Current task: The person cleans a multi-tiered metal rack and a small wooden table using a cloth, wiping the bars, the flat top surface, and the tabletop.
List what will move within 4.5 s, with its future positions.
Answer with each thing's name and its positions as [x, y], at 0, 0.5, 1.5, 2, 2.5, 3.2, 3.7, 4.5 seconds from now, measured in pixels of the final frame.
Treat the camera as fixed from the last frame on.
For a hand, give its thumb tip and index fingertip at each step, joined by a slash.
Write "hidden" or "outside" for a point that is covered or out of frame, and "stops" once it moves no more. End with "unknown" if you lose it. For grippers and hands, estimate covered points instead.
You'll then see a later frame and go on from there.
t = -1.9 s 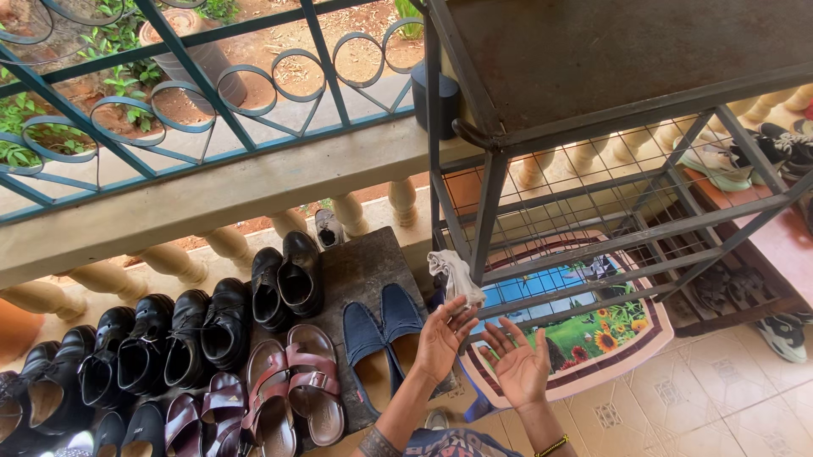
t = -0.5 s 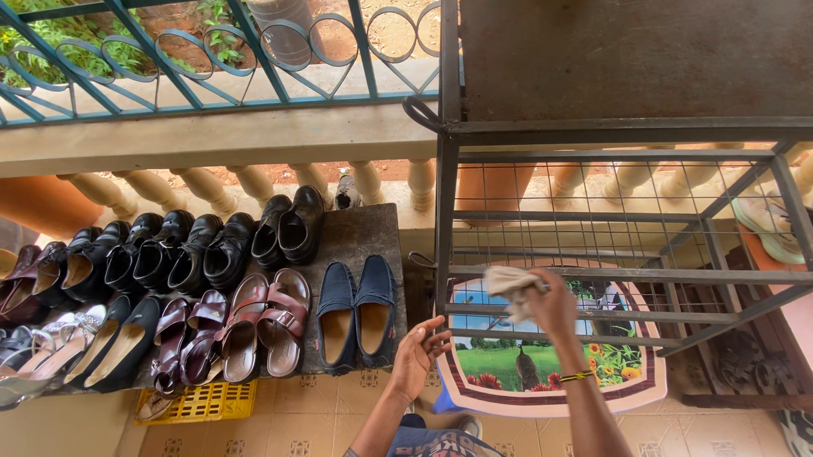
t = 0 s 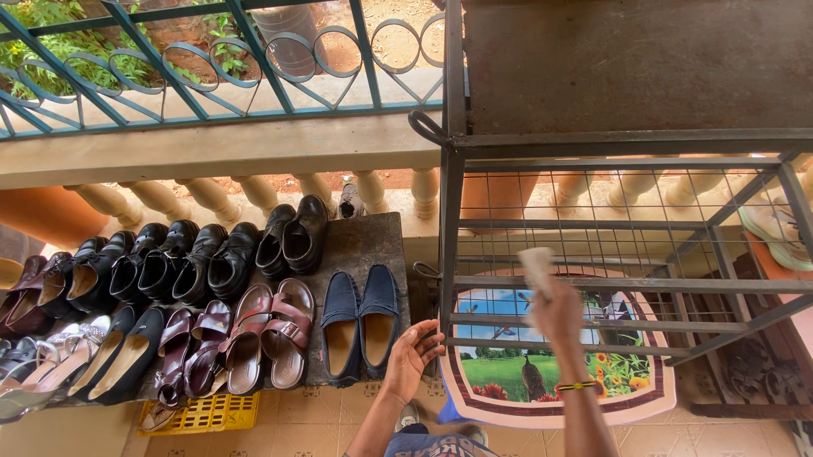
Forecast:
off-white cleaning cloth: [537, 273] [507, 288] [491, 300] [675, 247] [516, 251] [575, 237] [532, 231] [537, 248]
left hand: [413, 331]/[429, 322] [407, 325]/[423, 318] [413, 330]/[428, 321] [433, 340]/[448, 332] [434, 336]/[448, 331] [399, 285]/[441, 271] [379, 276]/[423, 260] [377, 273]/[418, 261]
right hand: [537, 293]/[543, 285] [523, 292]/[518, 288] [511, 307]/[497, 298] [674, 251]/[689, 234] [515, 267]/[510, 263] [592, 231]/[597, 228] [528, 238]/[524, 232] [541, 250]/[542, 248]

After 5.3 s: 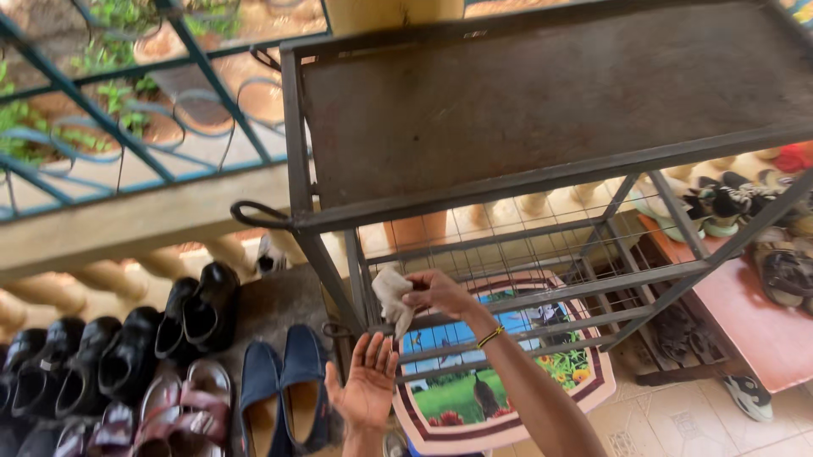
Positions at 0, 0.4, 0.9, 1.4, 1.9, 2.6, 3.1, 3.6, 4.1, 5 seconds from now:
off-white cleaning cloth: [393, 297] [538, 248] [585, 250] [470, 282] [651, 255] [548, 268] [425, 300] [543, 280] [711, 241] [473, 272]
left hand: [327, 363]/[365, 336] [372, 343]/[408, 321] [398, 330]/[432, 309] [379, 342]/[413, 315] [415, 321]/[447, 301] [414, 328]/[447, 306] [391, 355]/[430, 338] [415, 334]/[453, 326] [437, 330]/[474, 327] [397, 344]/[432, 337]
right hand: [404, 301]/[395, 291] [553, 252]/[549, 239] [586, 260]/[585, 244] [484, 283]/[471, 272] [661, 262]/[662, 250] [556, 284]/[554, 272] [444, 309]/[432, 294] [557, 287]/[552, 278] [722, 258]/[720, 246] [478, 287]/[478, 287]

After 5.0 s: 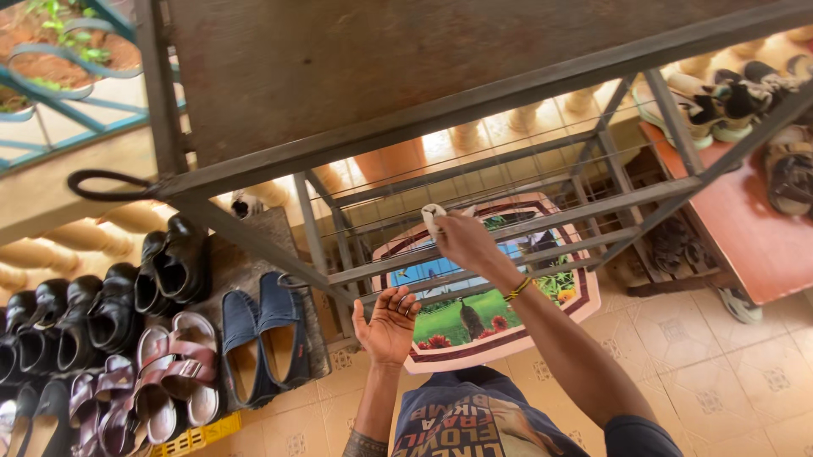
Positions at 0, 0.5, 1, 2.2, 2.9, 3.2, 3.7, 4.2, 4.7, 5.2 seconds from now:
off-white cleaning cloth: [434, 220] [312, 241] [416, 212] [637, 94] [436, 170] [372, 197] [321, 198] hidden hidden hidden
left hand: [355, 301]/[390, 292] [320, 322]/[352, 309] [333, 310]/[365, 301] [420, 302]/[453, 285] [398, 342]/[426, 314] [382, 362]/[406, 330] [349, 367]/[371, 336] [337, 332]/[364, 309] [335, 316]/[365, 298] [333, 318]/[363, 300]
right hand: [441, 235]/[442, 234] [315, 245]/[309, 237] [430, 206]/[428, 193] [638, 114]/[641, 103] [433, 167]/[429, 159] [367, 193]/[363, 183] [325, 174]/[319, 176] [455, 101]/[449, 92] [578, 70]/[584, 45] [480, 102]/[485, 75]

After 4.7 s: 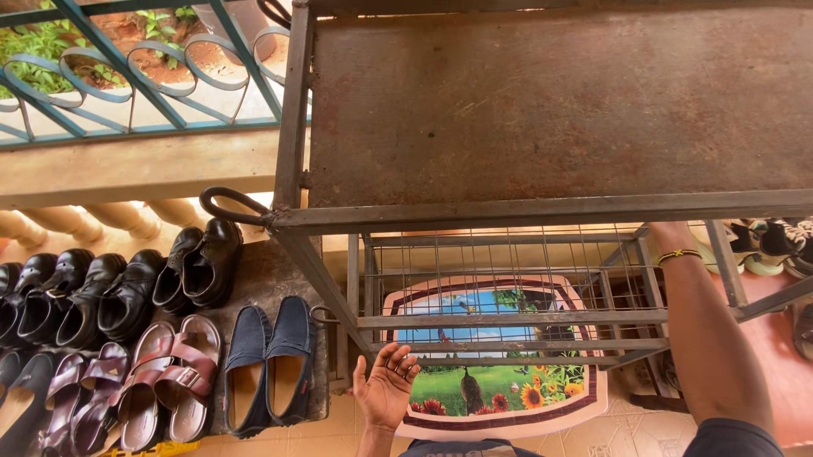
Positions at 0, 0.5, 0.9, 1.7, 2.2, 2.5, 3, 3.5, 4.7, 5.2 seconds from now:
off-white cleaning cloth: hidden hidden hidden hidden hidden hidden [578, 211] [539, 271] outside [756, 132]
left hand: [360, 356]/[393, 345] [356, 357]/[390, 346] [357, 371]/[390, 356] [408, 367]/[441, 354] [444, 361]/[477, 354] [448, 368]/[481, 357] [448, 389]/[478, 374] [451, 400]/[481, 382] [472, 375]/[509, 366] [411, 377]/[448, 332]
right hand: [637, 174]/[644, 152] [540, 182]/[549, 158] [456, 184]/[458, 166] [573, 170]/[565, 157] [694, 166]/[695, 153] [664, 176]/[672, 170] [574, 193]/[572, 188] [561, 265]/[544, 252] outside [773, 140]/[757, 122]

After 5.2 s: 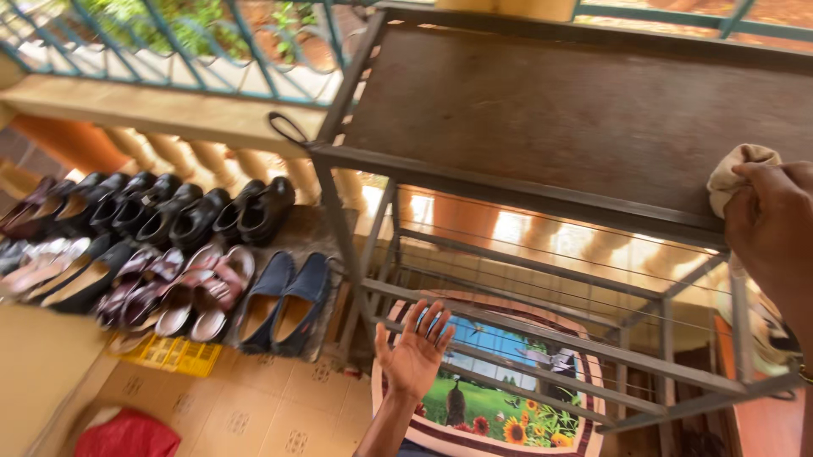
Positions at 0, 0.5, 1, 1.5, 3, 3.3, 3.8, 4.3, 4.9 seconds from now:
off-white cleaning cloth: [736, 178] [509, 158] [397, 129] [560, 148] [319, 83] [465, 67] [704, 83] [624, 62] [402, 9]
left hand: [377, 324]/[423, 302] [352, 294]/[399, 260] [296, 238]/[345, 191] [306, 231]/[358, 189] [246, 248]/[284, 198] [270, 233]/[310, 188] [327, 212]/[375, 178] [350, 210]/[393, 189] [339, 221]/[379, 200]
right hand: [748, 187]/[740, 170] [517, 155]/[517, 140] [414, 107]/[408, 95] [585, 135]/[585, 124] [331, 62]/[324, 49] [487, 49]/[486, 40] [742, 51]/[742, 43] [627, 59]/[650, 59] outside

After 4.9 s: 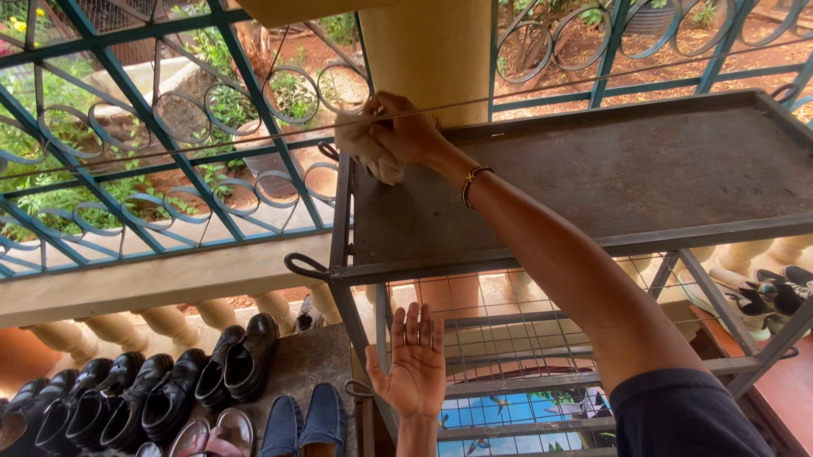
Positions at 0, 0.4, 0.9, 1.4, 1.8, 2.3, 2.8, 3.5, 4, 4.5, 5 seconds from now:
off-white cleaning cloth: [367, 145] [427, 145] [620, 131] [680, 128] [573, 179] [611, 180] [788, 101] [638, 99] [680, 104] [784, 127] outside
left hand: [368, 347]/[399, 311] [391, 348]/[422, 318] [453, 347]/[487, 324] [494, 315]/[536, 286] [519, 286]/[555, 233] [563, 245]/[588, 187] [587, 238]/[607, 182] [587, 246]/[610, 189] [585, 244]/[615, 191] [606, 242]/[640, 194] [625, 253]/[657, 204]
right hand: [374, 130]/[372, 118] [443, 125]/[441, 115] [646, 119]/[638, 113] [673, 114]/[679, 109] [571, 169]/[556, 157] [626, 166]/[615, 155] [792, 102]/[800, 79] [651, 88]/[639, 73] [704, 91]/[693, 85] outside/[795, 97] outside

